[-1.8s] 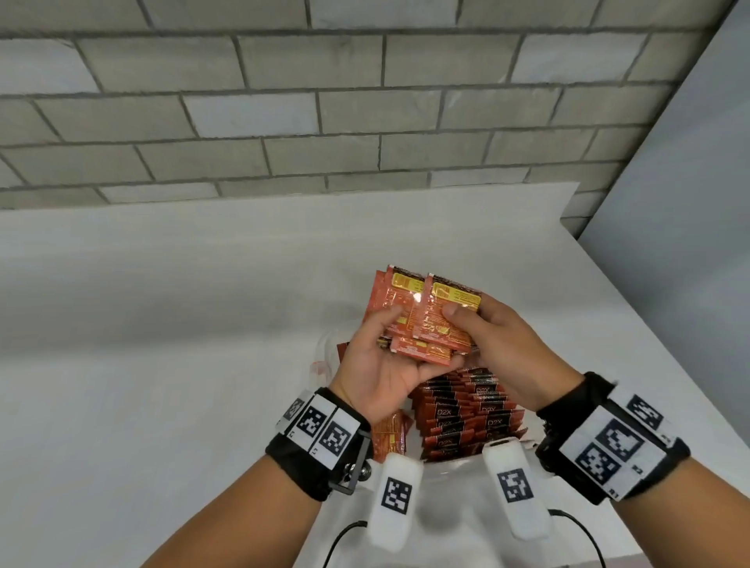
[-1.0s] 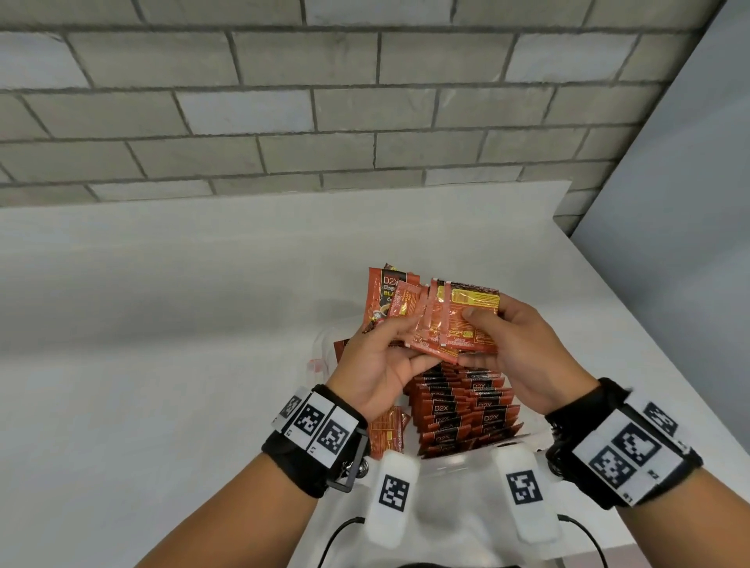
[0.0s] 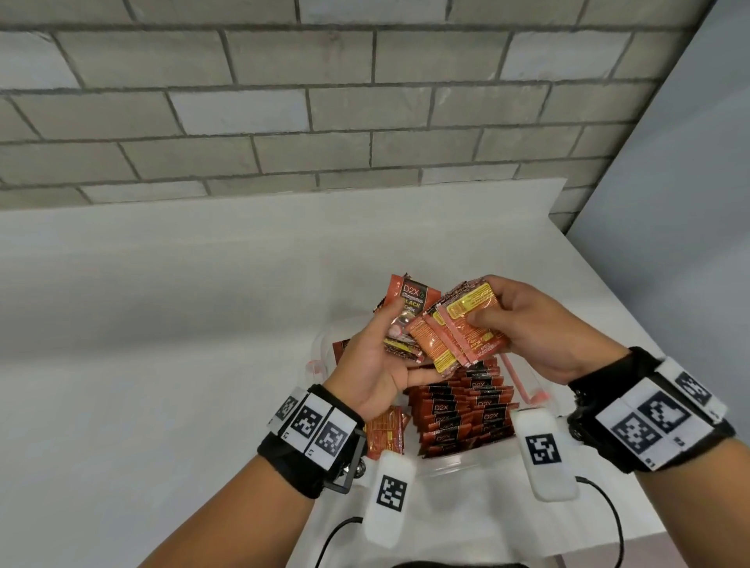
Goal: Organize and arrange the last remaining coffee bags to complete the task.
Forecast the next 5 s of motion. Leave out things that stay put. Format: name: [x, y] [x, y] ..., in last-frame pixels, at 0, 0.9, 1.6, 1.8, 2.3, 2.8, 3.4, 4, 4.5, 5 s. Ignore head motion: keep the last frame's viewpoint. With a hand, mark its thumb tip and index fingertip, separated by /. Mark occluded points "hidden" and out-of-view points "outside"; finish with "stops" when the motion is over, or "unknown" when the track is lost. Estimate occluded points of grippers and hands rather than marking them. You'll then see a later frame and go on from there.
stack of orange coffee sachets: [441, 322] [451, 313] [446, 306] [428, 325] [435, 339] [432, 340] [391, 327] [383, 324] stops
orange and black coffee sachet: hidden hidden hidden hidden hidden hidden [425, 327] [481, 371] [499, 428] hidden
left hand: [405, 300]/[430, 303] [425, 316]/[433, 307] [417, 284]/[437, 288] [435, 309]/[453, 299] [451, 330]/[464, 325] [435, 323]/[449, 310] [424, 327]/[431, 295] [394, 308]/[404, 287] stops
right hand: [464, 316]/[451, 306] [482, 300]/[465, 289] [458, 298]/[441, 283] [426, 323]/[417, 305] [414, 382]/[411, 267] [414, 361]/[430, 268] [423, 368]/[433, 359] [496, 351]/[480, 355] [505, 412]/[488, 416] [501, 411]/[502, 427]

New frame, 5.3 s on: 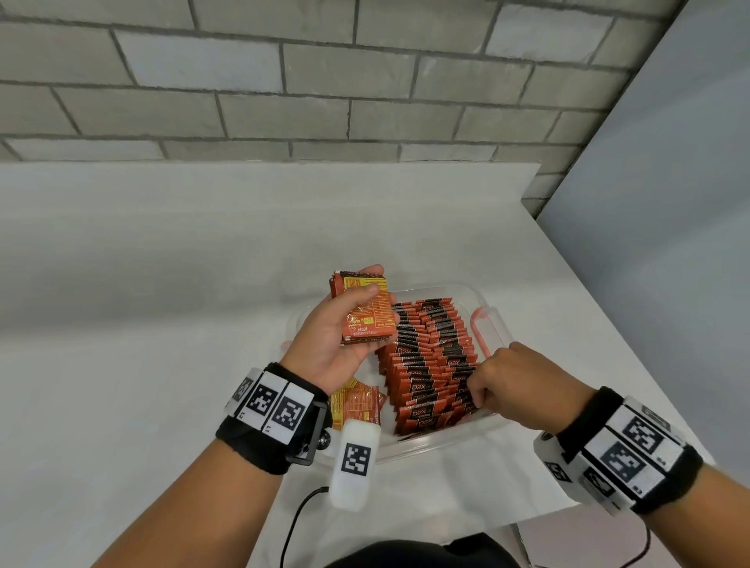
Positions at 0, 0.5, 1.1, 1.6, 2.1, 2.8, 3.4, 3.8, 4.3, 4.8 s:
stack of orange coffee sachets: [364, 308] [368, 306] [388, 322] [372, 310] [361, 304] [362, 309] [363, 310] [372, 312] [384, 325] [380, 314]
orange and black coffee sachet: hidden hidden [415, 322] [411, 321] [433, 394] [426, 421] [427, 423] hidden hidden hidden
left hand: [376, 289]/[387, 271] [380, 295]/[388, 272] [413, 290]/[429, 298] [400, 314]/[408, 286] [378, 285]/[386, 276] [381, 290]/[389, 283] [378, 288]/[387, 279] [384, 299]/[394, 289] [404, 289]/[425, 299] [413, 318]/[421, 291]
right hand: [481, 389]/[472, 403] [485, 399]/[479, 402] [431, 306]/[435, 291] [427, 324]/[422, 298] [444, 377]/[434, 375] [436, 414]/[429, 416] [440, 415]/[438, 417] [435, 402]/[433, 399] [433, 304]/[444, 293] [437, 311]/[431, 281]

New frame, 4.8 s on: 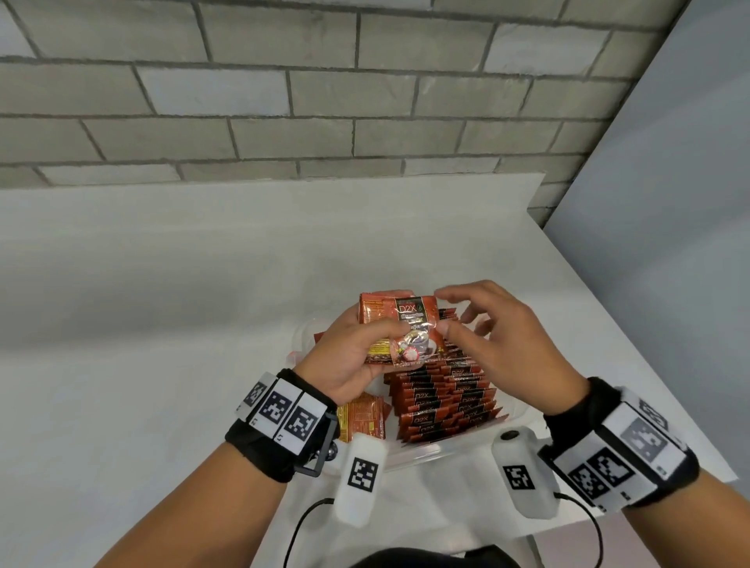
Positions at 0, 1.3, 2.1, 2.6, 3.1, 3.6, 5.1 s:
stack of orange coffee sachets: [381, 324] [381, 332] [379, 333] [390, 336] [379, 343] [373, 329] [359, 334]
orange and black coffee sachet: [415, 329] [480, 417] hidden hidden hidden hidden hidden
orange and black coffee sachet: hidden hidden hidden hidden [414, 322] [409, 344] [429, 431]
left hand: [413, 328]/[420, 301] [398, 314]/[410, 310] [395, 312]/[406, 311] [400, 324]/[412, 312] [388, 304]/[408, 311] [409, 340]/[409, 303] [380, 315]/[388, 298]
right hand: [436, 321]/[430, 291] [488, 399]/[474, 405] [487, 404]/[482, 405] [464, 368]/[463, 363] [426, 329]/[440, 326] [418, 339]/[415, 314] [431, 422]/[424, 416]

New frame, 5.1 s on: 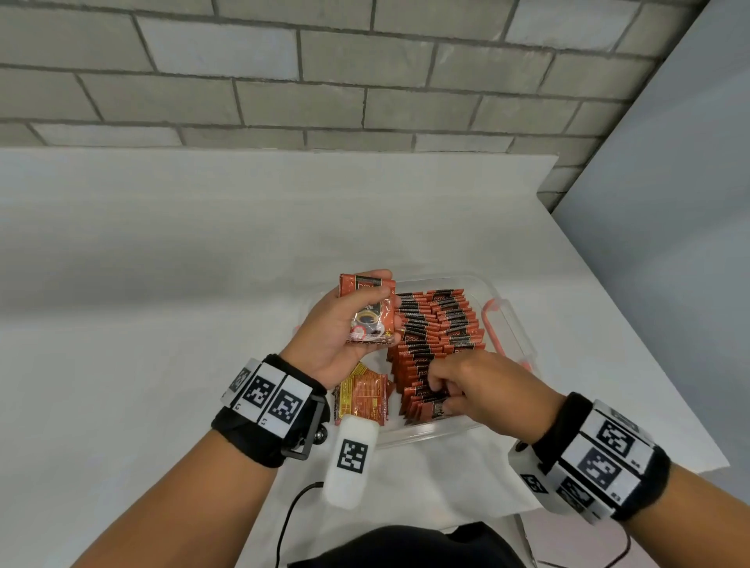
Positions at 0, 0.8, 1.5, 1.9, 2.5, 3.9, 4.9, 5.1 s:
stack of orange coffee sachets: [369, 309] [370, 312] [391, 319] [401, 324] [385, 315] [384, 311] [362, 304] [361, 296]
orange and black coffee sachet: hidden hidden [420, 334] [457, 335] [492, 389] hidden hidden hidden
left hand: [391, 290]/[399, 274] [388, 291]/[399, 277] [428, 323]/[431, 301] [429, 311]/[436, 299] [402, 291]/[414, 285] [394, 291]/[409, 282] [375, 261]/[401, 272] [393, 300]/[400, 267]
right hand: [436, 400]/[429, 394] [439, 407]/[451, 402] [429, 330]/[430, 307] [470, 326]/[453, 306] [501, 377]/[486, 389] [491, 389]/[494, 391] [414, 338]/[415, 330] [424, 335]/[420, 307]

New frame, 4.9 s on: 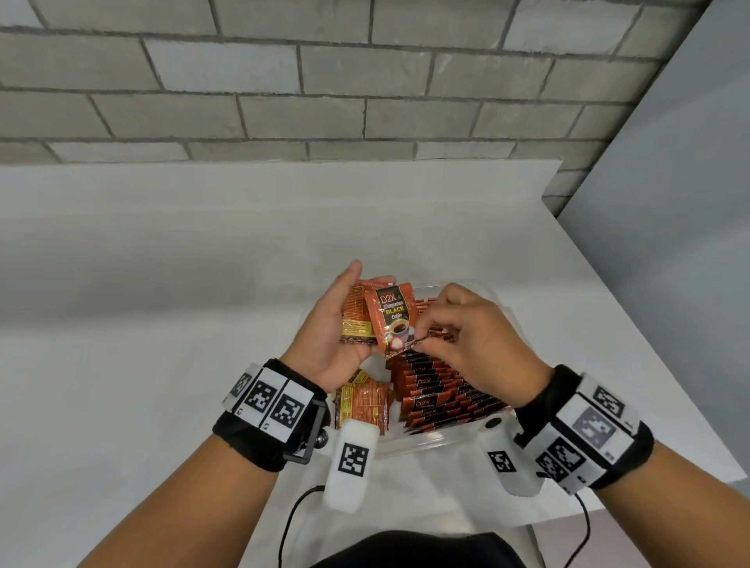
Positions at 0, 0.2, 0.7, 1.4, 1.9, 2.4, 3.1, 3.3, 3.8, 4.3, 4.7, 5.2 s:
stack of orange coffee sachets: [359, 314] [359, 305] [367, 304] [358, 316] [358, 319] [361, 321] [403, 331] [409, 318] [444, 349] [436, 420] hidden hidden
orange and black coffee sachet: [393, 317] [399, 320] [401, 325] [444, 408] [434, 424] hidden hidden hidden hidden hidden hidden hidden
left hand: [371, 271]/[398, 281] [391, 309]/[397, 276] [403, 316]/[403, 280] [374, 290]/[386, 283] [374, 292]/[387, 285] [366, 298]/[387, 298] [392, 311]/[404, 308] [390, 311]/[400, 304] [388, 306]/[384, 325] [408, 345]/[404, 370] [410, 347]/[411, 372] [413, 346]/[423, 368]
right hand: [412, 347]/[413, 339] [421, 344]/[417, 316] [414, 318]/[417, 293] [445, 395]/[435, 405] [437, 411]/[429, 414] [437, 417]/[434, 414] [423, 347]/[422, 348] [442, 337]/[436, 311] [466, 338]/[456, 342] [437, 403]/[416, 409] [454, 404]/[443, 415] [451, 406]/[444, 414]

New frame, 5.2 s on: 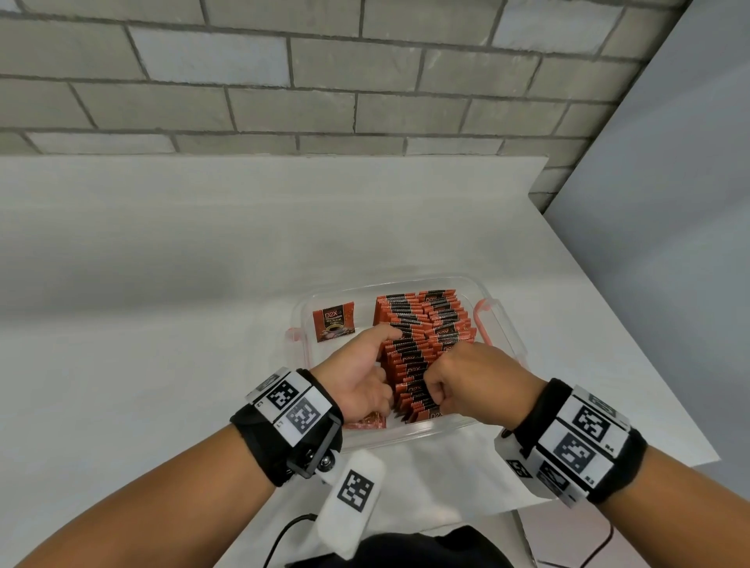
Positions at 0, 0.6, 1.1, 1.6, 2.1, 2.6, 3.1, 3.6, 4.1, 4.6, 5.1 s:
bunch of orange and yellow coffee sachets: [367, 420] [367, 420] [351, 407] [353, 412] [334, 379] [324, 344] [324, 322] [389, 331] [410, 304] [426, 294] [431, 298]
left hand: [405, 338]/[415, 359] [383, 324]/[382, 332] [297, 332]/[292, 318] [299, 342]/[291, 322] [298, 342]/[286, 312] [298, 342]/[286, 313] [296, 326]/[282, 308] [387, 289]/[382, 270] [419, 298]/[433, 289] [410, 293]/[418, 281] [397, 284]/[424, 291]
right hand: [442, 396]/[436, 404] [423, 394]/[420, 387] [329, 387]/[347, 381] [339, 408]/[350, 389] [337, 372]/[332, 360] [339, 335]/[327, 319] [331, 325]/[333, 320] [380, 319]/[371, 303] [409, 315]/[424, 255] [460, 276]/[458, 268] [459, 287]/[454, 265]

